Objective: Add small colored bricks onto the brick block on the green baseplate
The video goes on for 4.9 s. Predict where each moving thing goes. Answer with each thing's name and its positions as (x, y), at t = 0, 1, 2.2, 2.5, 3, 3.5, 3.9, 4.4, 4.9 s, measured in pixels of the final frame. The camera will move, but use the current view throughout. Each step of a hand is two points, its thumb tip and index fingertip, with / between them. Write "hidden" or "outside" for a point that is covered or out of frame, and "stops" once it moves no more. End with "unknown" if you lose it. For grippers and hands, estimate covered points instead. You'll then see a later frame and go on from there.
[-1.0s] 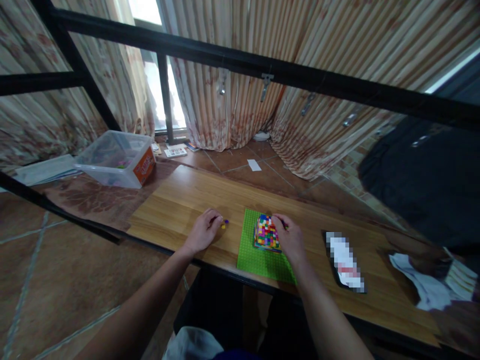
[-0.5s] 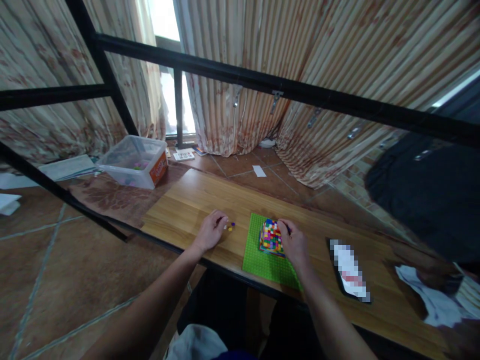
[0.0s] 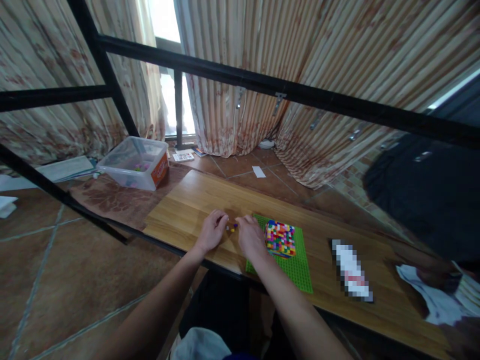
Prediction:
small purple brick: (235, 223) (272, 243) (286, 227) hidden hidden hidden hidden hidden hidden
right hand: (240, 226)/(233, 222) (277, 246)/(269, 240) (287, 228)/(282, 228) (296, 229)/(290, 228) (288, 224)/(287, 221) (287, 224)/(283, 222) (270, 227)/(263, 222) (235, 229)/(229, 230) (237, 236)/(231, 237)

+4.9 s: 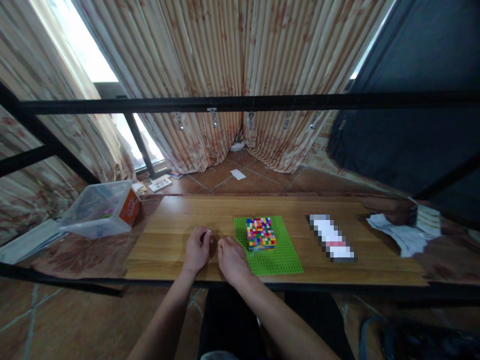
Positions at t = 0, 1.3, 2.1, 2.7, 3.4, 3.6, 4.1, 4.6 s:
small white brick: (211, 240) (211, 240) (211, 240) (211, 240) hidden hidden hidden (271, 244)
left hand: (210, 232)/(212, 235) (211, 232)/(212, 236) (211, 232)/(212, 236) (211, 233)/(213, 237) (198, 231)/(201, 234) (199, 230)/(201, 234) (201, 230)/(203, 233) (203, 230)/(204, 234)
right hand: (222, 247)/(217, 250) (270, 225)/(263, 223) (272, 217)/(271, 214) (265, 218)/(264, 215) (212, 245)/(209, 243) (212, 242)/(209, 243) (222, 261)/(215, 263) (274, 247)/(267, 245)

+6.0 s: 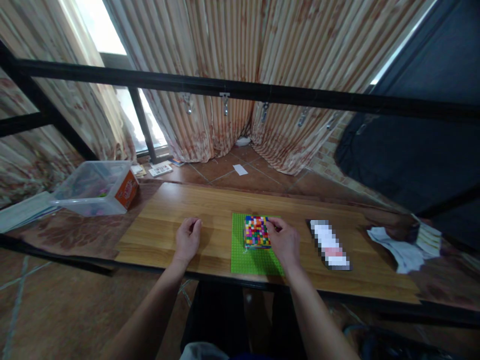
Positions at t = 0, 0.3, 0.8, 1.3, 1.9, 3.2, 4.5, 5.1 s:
small white brick: (268, 219) hidden hidden hidden (263, 288) (272, 224) hidden hidden
left hand: (200, 222)/(201, 226) (200, 221)/(201, 226) (201, 222)/(202, 226) (208, 226)/(208, 232) (265, 284)/(266, 290) (234, 261)/(232, 262) (252, 230)/(256, 230) (256, 224)/(261, 224)
right hand: (269, 222)/(266, 221) (276, 219)/(274, 216) (267, 218)/(265, 217) (280, 222)/(274, 219) (265, 283)/(250, 280) (271, 223)/(270, 225) (277, 222)/(272, 222) (290, 241)/(285, 238)

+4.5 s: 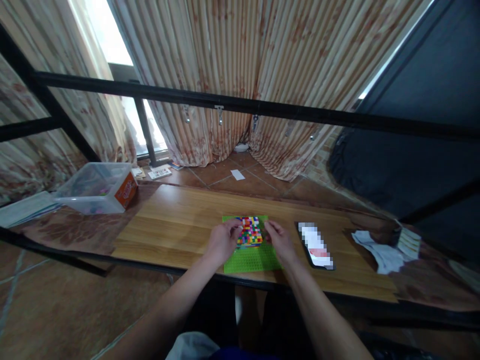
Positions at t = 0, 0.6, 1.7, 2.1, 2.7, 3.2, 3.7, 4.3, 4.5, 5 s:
small white brick: hidden hidden (252, 240) (258, 241) (267, 243) (273, 244) (260, 223) hidden hidden hidden
left hand: (241, 229)/(246, 229) (247, 224)/(251, 224) (253, 242)/(253, 245) (244, 240)/(247, 238) (241, 261)/(235, 241) stops
right hand: (265, 223)/(262, 223) (278, 241)/(274, 239) (257, 242)/(252, 241) (255, 227)/(251, 229) (262, 256)/(263, 254) (271, 244)/(270, 245) (260, 226)/(256, 225) (251, 224)/(251, 223) stops

